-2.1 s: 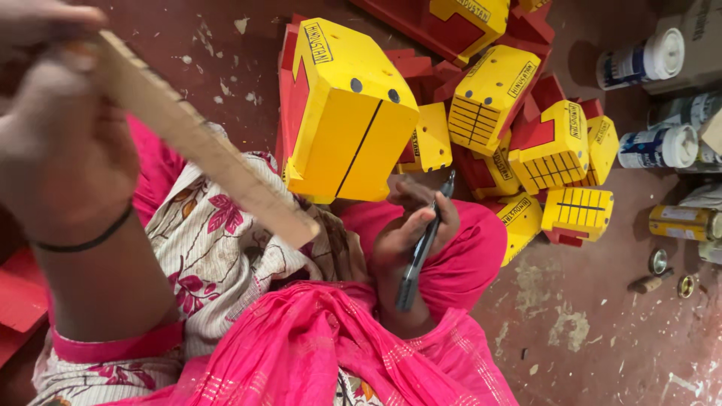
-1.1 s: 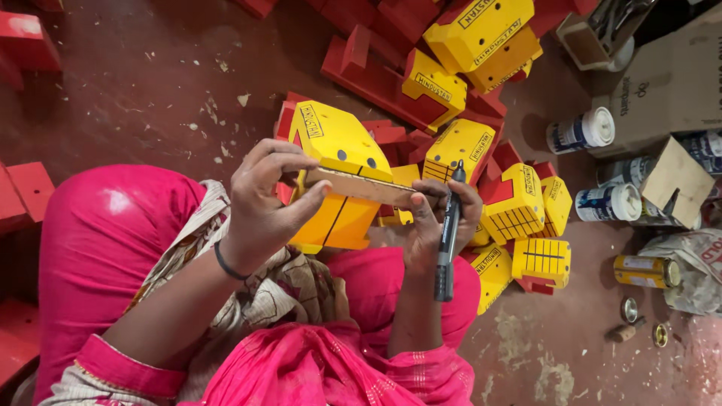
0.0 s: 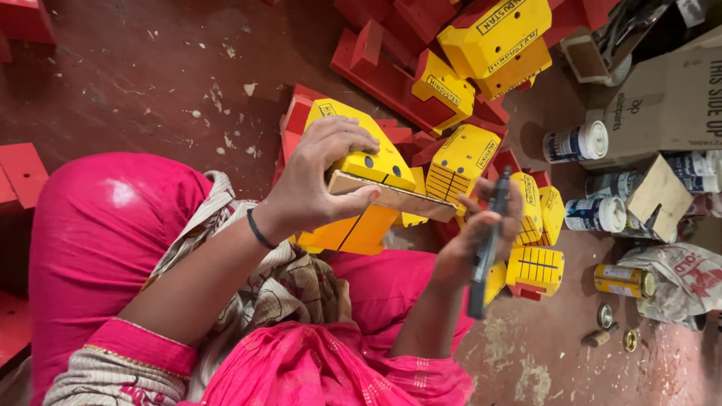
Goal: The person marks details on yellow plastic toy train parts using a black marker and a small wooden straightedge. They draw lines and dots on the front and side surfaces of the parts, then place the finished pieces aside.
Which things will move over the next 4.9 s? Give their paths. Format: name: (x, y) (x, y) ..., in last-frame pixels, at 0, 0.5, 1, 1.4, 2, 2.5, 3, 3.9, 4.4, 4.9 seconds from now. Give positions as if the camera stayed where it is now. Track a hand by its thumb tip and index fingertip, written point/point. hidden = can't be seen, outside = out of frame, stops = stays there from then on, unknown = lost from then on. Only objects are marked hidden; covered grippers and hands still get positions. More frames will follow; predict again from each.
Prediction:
wooden straightedge strip: (393, 196) (381, 192) (378, 196) (385, 198) stops
black permanent marker: (489, 245) (475, 161) (459, 144) (490, 161) (428, 223) (442, 211) (476, 175) (459, 157) (505, 169) (493, 167)
right hand: (495, 212)/(510, 187) (395, 173)/(400, 165) (376, 166)/(382, 159) (416, 159)/(418, 148) (427, 169)/(453, 163) (439, 167)/(460, 149) (425, 169)/(420, 156) (392, 164)/(395, 164) (433, 175)/(437, 170) (419, 177)/(423, 175)

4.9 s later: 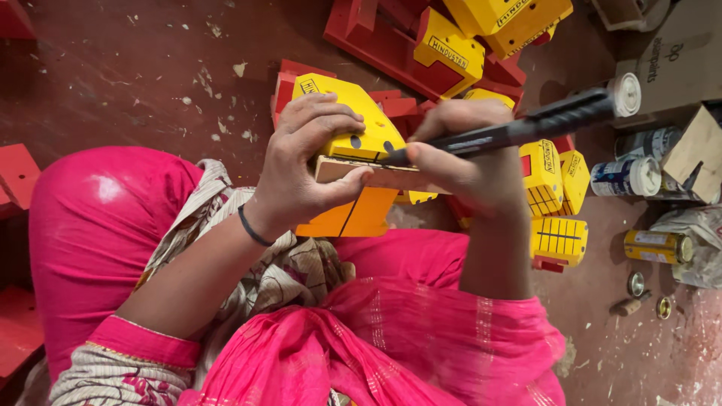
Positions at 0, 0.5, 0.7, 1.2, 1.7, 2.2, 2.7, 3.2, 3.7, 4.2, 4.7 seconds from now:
wooden straightedge strip: (386, 177) (385, 169) (376, 168) (357, 225) (352, 219) (346, 228) (354, 227) (555, 192) (408, 194) (363, 283) (365, 187)
black permanent marker: (499, 134) (486, 200) (471, 203) (441, 263) (429, 240) (428, 237) (432, 235) (519, 241) (428, 283) (364, 341) (438, 220)
left hand: (362, 171)/(356, 129) (355, 167)/(350, 116) (347, 169)/(336, 117) (310, 184)/(294, 169) (231, 126)/(222, 124) (227, 125)/(218, 126) (273, 165)/(270, 138) (266, 152)/(251, 116) (292, 163)/(279, 123) (352, 282)/(356, 257) (319, 190)/(316, 170)
right hand: (416, 151)/(422, 148) (467, 173)/(463, 149) (437, 173)/(451, 154) (410, 232)/(430, 214) (405, 217)/(417, 205) (405, 221)/(414, 206) (413, 220)/(420, 203) (541, 226)/(554, 226) (453, 268)/(479, 270) (379, 310)/(401, 314) (428, 191)/(450, 176)

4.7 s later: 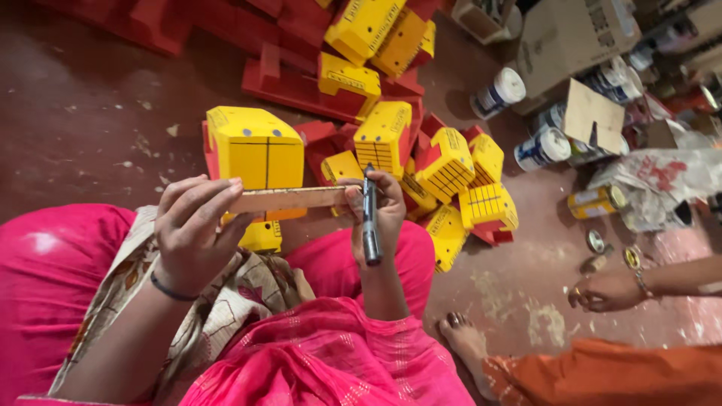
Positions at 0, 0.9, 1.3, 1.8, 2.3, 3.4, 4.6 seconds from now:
wooden straightedge strip: (293, 198) (291, 183) (298, 186) (301, 186) (291, 187) (301, 188) (267, 173)
black permanent marker: (370, 214) (369, 199) (378, 199) (419, 182) (352, 128) (396, 145) (352, 206)
left hand: (251, 210)/(238, 188) (257, 195)/(238, 171) (266, 190)/(257, 137) (276, 188)/(265, 148) (280, 189)/(269, 147) (277, 190)/(262, 150) (247, 167)/(234, 134)
right hand: (352, 191)/(369, 175) (348, 173)/(364, 159) (355, 174)/(373, 158) (397, 156)/(400, 137) (296, 150)/(303, 148) (362, 139)/(366, 124) (337, 196)/(353, 176)

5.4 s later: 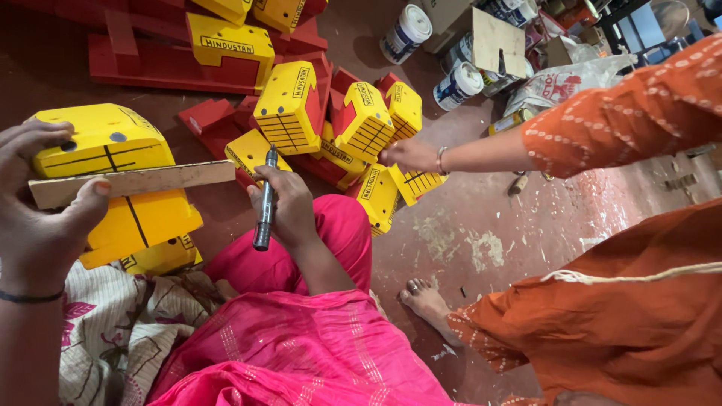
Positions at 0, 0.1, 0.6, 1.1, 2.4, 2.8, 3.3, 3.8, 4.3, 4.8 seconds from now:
right hand: (250, 189)/(258, 171) (250, 189)/(259, 171) (250, 191)/(258, 175) (248, 193)/(256, 176) (245, 197)/(251, 176) (245, 198)/(250, 178) stops

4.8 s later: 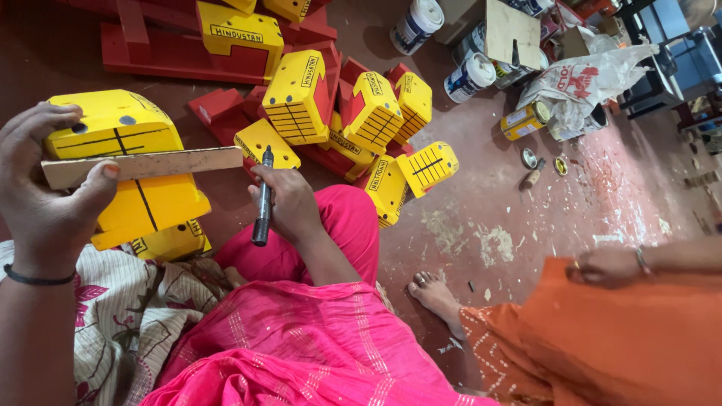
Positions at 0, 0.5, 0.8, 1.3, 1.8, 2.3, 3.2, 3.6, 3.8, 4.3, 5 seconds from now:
wooden straightedge strip: (143, 166) (154, 163) (178, 160) (191, 175) (201, 174) (191, 181) (208, 160) (213, 171) (215, 175) (217, 182) (204, 177)
black permanent marker: (264, 195) (296, 182) (293, 153) (283, 185) (298, 172) (290, 182) (307, 157) (314, 165) (315, 167) (319, 174) (282, 151)
left hand: (113, 162)/(70, 125) (116, 163)/(75, 117) (134, 161)/(77, 114) (139, 172)/(95, 155) (135, 186)/(97, 185) (125, 193)/(92, 199) (150, 179)/(109, 188) (171, 181)/(100, 140) (179, 183)/(119, 131) (180, 188)/(133, 142) (182, 184)/(131, 134)
right hand: (251, 190)/(255, 169) (264, 166)/(273, 146) (261, 146)/(269, 121) (242, 187)/(256, 156) (260, 168)/(272, 146) (257, 176)/(265, 156) (269, 149)/(279, 127) (279, 158)/(288, 138) (282, 162)/(290, 142) (286, 169)/(295, 144) (269, 134)/(284, 106)

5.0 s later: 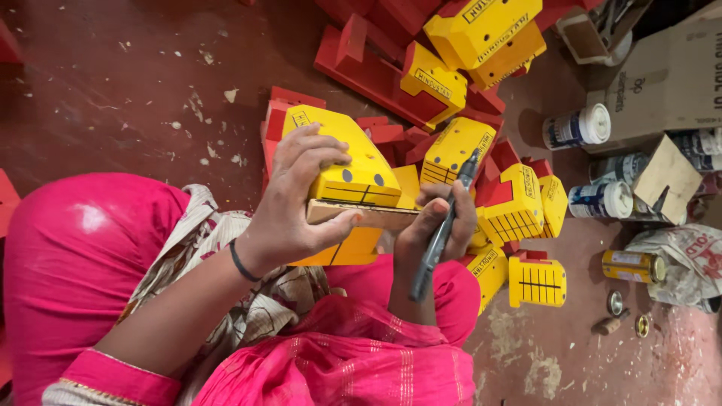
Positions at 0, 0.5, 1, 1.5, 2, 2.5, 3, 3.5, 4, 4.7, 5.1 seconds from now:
wooden straightedge strip: (372, 218) (373, 221) (372, 226) (371, 229) (373, 227) (374, 226) (375, 225) (377, 226) (381, 225) (366, 228) (362, 230)
black permanent marker: (444, 226) (444, 231) (444, 235) (445, 238) (445, 232) (447, 230) (448, 230) (445, 229) (530, 228) (461, 198) (460, 191)
left hand: (354, 216)/(345, 162) (358, 222)/(347, 166) (360, 229)/(347, 171) (357, 231)/(346, 171) (359, 225)/(347, 172) (363, 225)/(349, 171) (363, 226)/(348, 173) (368, 232)/(346, 173) (367, 229)/(347, 175) stops
right hand: (444, 207)/(467, 188) (438, 190)/(457, 187) (434, 195)/(454, 192) (435, 197)/(456, 194) (432, 193)/(451, 187) (434, 190)/(452, 185) (435, 188)/(451, 185) (431, 188)/(447, 183) (492, 209)/(481, 193) (374, 208)/(382, 203) (373, 213)/(385, 205)

